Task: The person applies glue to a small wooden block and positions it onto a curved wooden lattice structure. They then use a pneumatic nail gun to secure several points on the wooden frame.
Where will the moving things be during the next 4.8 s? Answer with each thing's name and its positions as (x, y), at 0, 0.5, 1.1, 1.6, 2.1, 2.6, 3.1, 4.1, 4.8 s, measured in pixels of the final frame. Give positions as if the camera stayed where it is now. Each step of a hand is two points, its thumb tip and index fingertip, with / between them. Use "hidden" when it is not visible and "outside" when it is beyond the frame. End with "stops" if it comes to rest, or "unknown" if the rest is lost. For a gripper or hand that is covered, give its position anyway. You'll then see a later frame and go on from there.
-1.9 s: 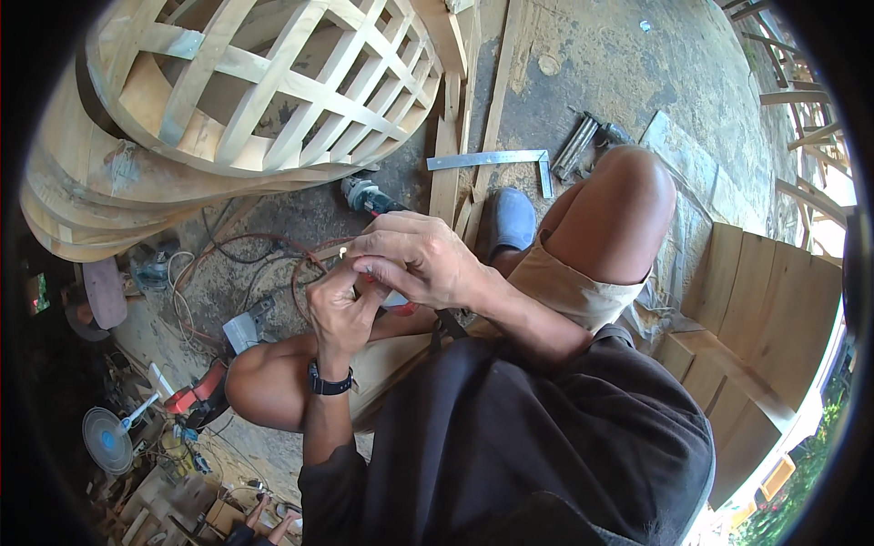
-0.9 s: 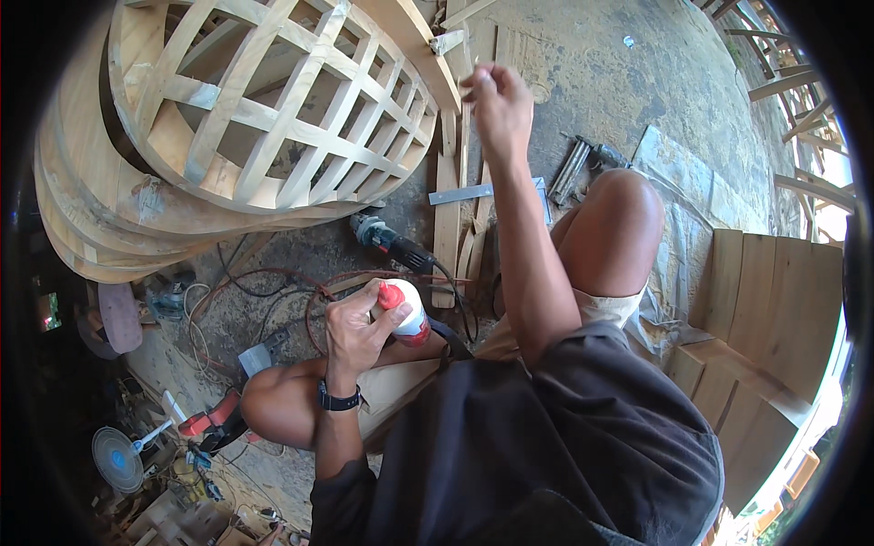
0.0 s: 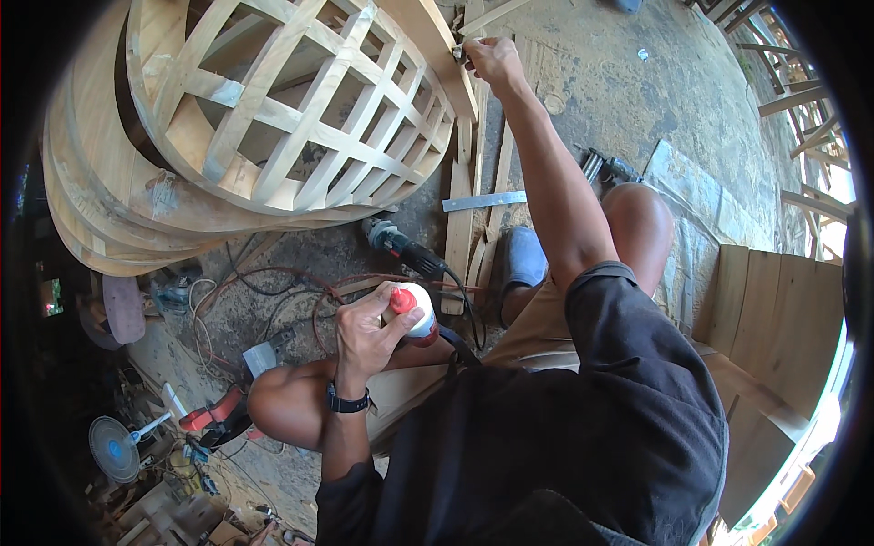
white and red glue bottle: (414, 313) (412, 313) (415, 312) (412, 305) (426, 212) (572, 30) (545, 13) (535, 16) (545, 23)
small wooden block: hidden hidden hidden hidden hidden (358, 276) (332, 297) stops
left hand: (418, 309)/(409, 295) (417, 310)/(409, 294) (417, 309)/(409, 292) (417, 298)/(405, 284) (446, 223)/(411, 192) (394, 244)/(365, 216) (358, 266)/(338, 245) stops
right hand: (464, 45)/(466, 58) (471, 42)/(465, 53) (468, 45)/(464, 59) (486, 48)/(482, 59) (492, 206)/(425, 243) (560, 11)/(563, 23) outside/(537, 11) (519, 4)/(520, 10) (525, 9)/(538, 20)

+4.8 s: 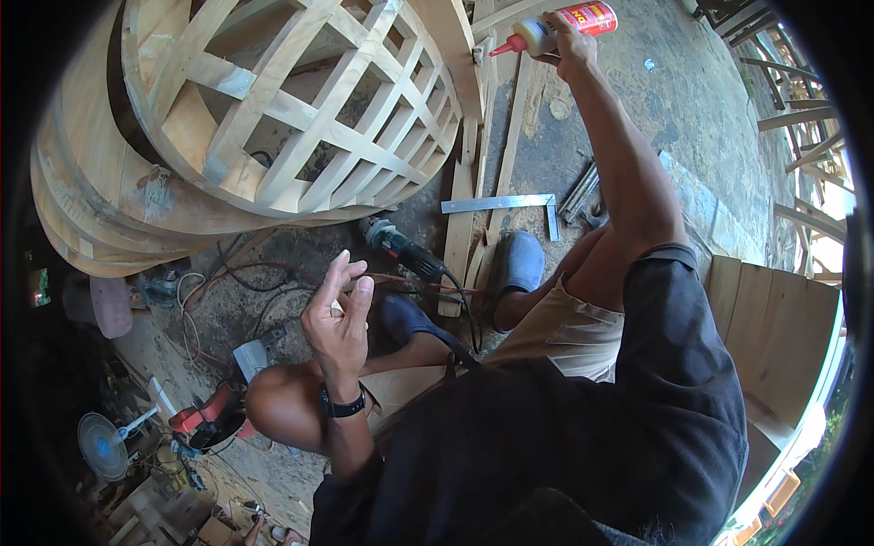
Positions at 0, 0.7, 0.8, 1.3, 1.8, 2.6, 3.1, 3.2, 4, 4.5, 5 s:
white and red glue bottle: (561, 29) (564, 32) (562, 31) (560, 27) (547, 25) (566, 55) (654, 55) (660, 59) (677, 61) (632, 51) (537, 75)
small wooden block: (337, 308) (339, 307) (342, 306) (340, 308) (337, 310) hidden hidden hidden hidden (428, 121) (357, 236)
left hand: (365, 278)/(345, 251) (369, 277)/(348, 250) (372, 276)/(351, 249) (370, 278)/(350, 252) (369, 280)/(347, 253) (475, 130)/(463, 126) (474, 49)/(464, 24) (473, 57)/(459, 27) (467, 52)/(449, 29) (449, 75)/(469, 51) (362, 216)/(335, 151)
right hand: (544, 13)/(554, 24) (548, 14)/(558, 30) (545, 13)/(556, 28) (542, 11)/(555, 25) (537, 9)/(545, 19) (597, 48)/(570, 41) (689, 51)/(669, 37) (699, 54)/(679, 41) (712, 58)/(694, 44) (674, 41)/(647, 29) (568, 36)/(495, 31)

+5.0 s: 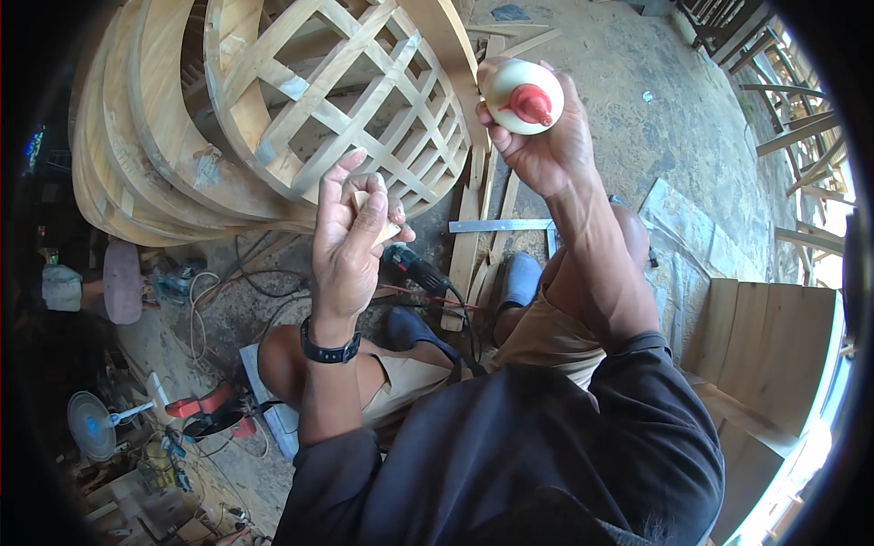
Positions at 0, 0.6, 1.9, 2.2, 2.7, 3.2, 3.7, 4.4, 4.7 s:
white and red glue bottle: (524, 98) (510, 92) outside (452, 7) (433, 48) (442, 51) (414, 60) (380, 69) (388, 71)
small wooden block: (374, 216) (360, 209) (340, 195) (346, 188) (346, 196) (346, 203) (349, 199) (351, 196) (360, 197)
left hand: (381, 196)/(364, 149) (381, 213)/(348, 141) (347, 213)/(322, 165) (343, 208)/(323, 160) (339, 216)/(329, 175) (340, 221)/(327, 179) (346, 218)/(328, 177) (348, 214)/(324, 171) (357, 212)/(334, 170)
right hand: (549, 65)/(491, 64) (538, 59)/(480, 60) outside outside (531, 4)/outside outside outside outside outside

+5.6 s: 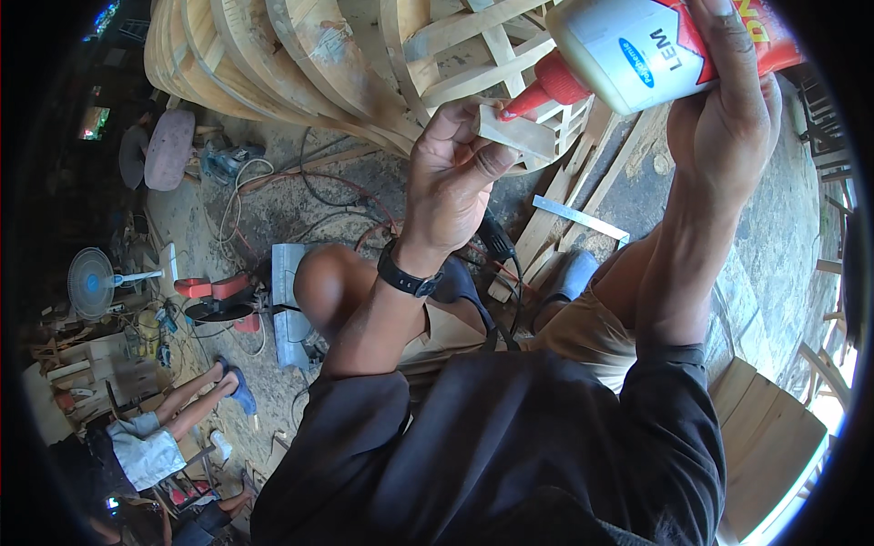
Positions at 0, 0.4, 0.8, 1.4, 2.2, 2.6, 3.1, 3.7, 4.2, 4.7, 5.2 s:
white and red glue bottle: (662, 46) (671, 51) (673, 52) (688, 55) (694, 58) (700, 46) (696, 44) (714, 51) (710, 50) (717, 44) (714, 133)
small wooden block: (516, 132) (517, 132) (511, 131) (501, 120) (517, 137) (504, 120) (481, 99) (482, 95) (480, 96) (470, 92) (394, 83)
left hand: (506, 150)/(493, 98) (507, 150)/(493, 97) (501, 150)/(483, 95) (491, 145)/(486, 93) (507, 154)/(494, 102) (492, 138)/(485, 95) (455, 117)/(478, 91) (457, 120)/(473, 94) (451, 120)/(467, 93) (437, 112)/(459, 83) (360, 112)/(396, 71)
right hand: (733, 11)/outside (738, 19)/outside (740, 16)/outside (752, 25)/outside unknown

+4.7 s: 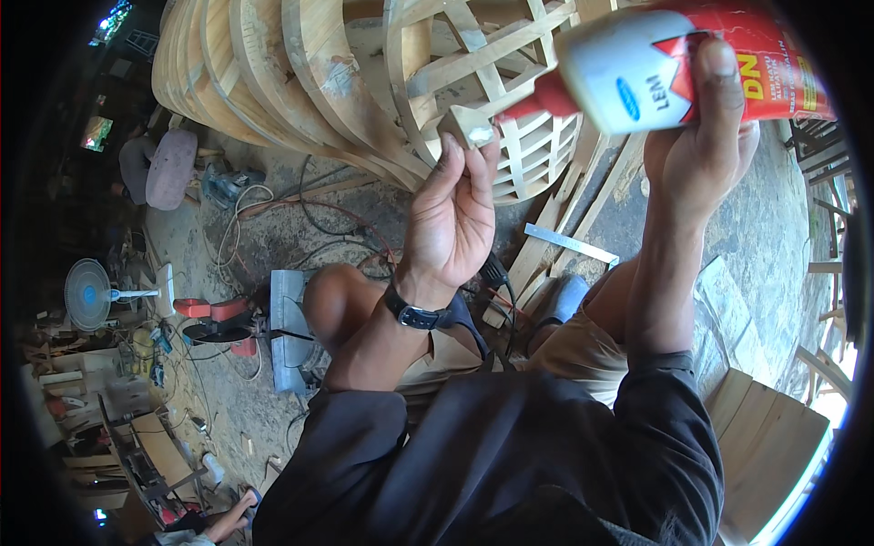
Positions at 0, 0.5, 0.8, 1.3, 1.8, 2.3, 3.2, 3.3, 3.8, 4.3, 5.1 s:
white and red glue bottle: (680, 68) (694, 152) (641, 213) (623, 227) (620, 231) hidden hidden hidden hidden hidden hidden
small wooden block: (466, 128) (400, 120) (442, 125) (410, 64) outside outside stops
left hand: (437, 146)/(456, 120) (370, 145)/(402, 108) (376, 144)/(400, 117) (393, 58)/(392, 61) outside outside outside outside outside outside outside
right hand: (731, 63)/(715, 31) (712, 149)/(700, 136) (636, 210)/(630, 201) (623, 232)/(616, 221) (649, 244)/(646, 245) outside outside outside outside outside outside

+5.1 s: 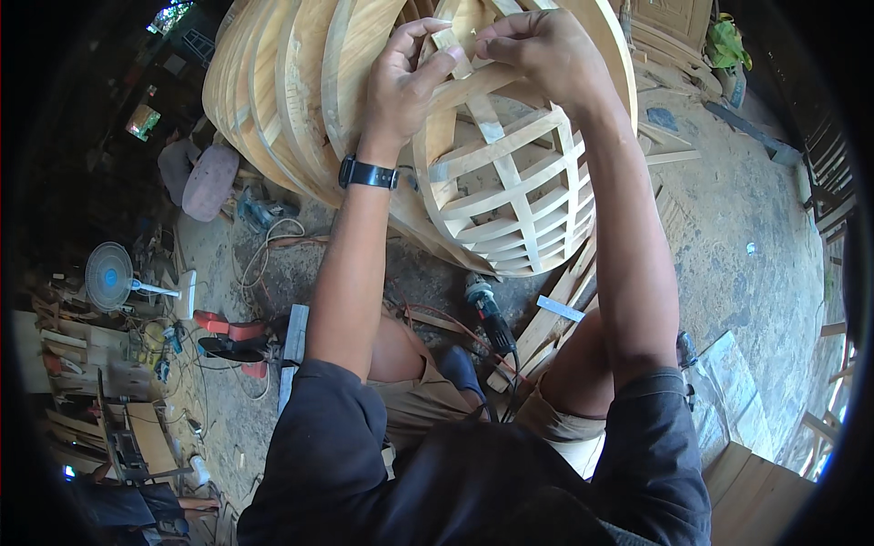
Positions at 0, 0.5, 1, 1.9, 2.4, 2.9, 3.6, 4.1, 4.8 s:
pneumatic nail gun: (686, 349) (686, 349) (675, 346) (669, 344) (735, 331) (729, 242) (541, 167) (511, 151) (520, 160)
left hand: (456, 51)/(447, 26) (446, 57)/(439, 28) (382, 40)/(390, 27) (444, 50)/(444, 20) (468, 43)/(472, 23) (466, 43)/(469, 25) (466, 42)/(462, 32) (459, 39)/(469, 24) (468, 38)/(477, 25)
right hand: (480, 47)/(483, 50) (460, 63)/(466, 65) (752, 172)/(737, 157) (667, 355)/(672, 354) (737, 337)/(732, 338) (746, 220)/(727, 207) (516, 46)/(565, 100) (480, 45)/(535, 85) (491, 43)/(562, 77)

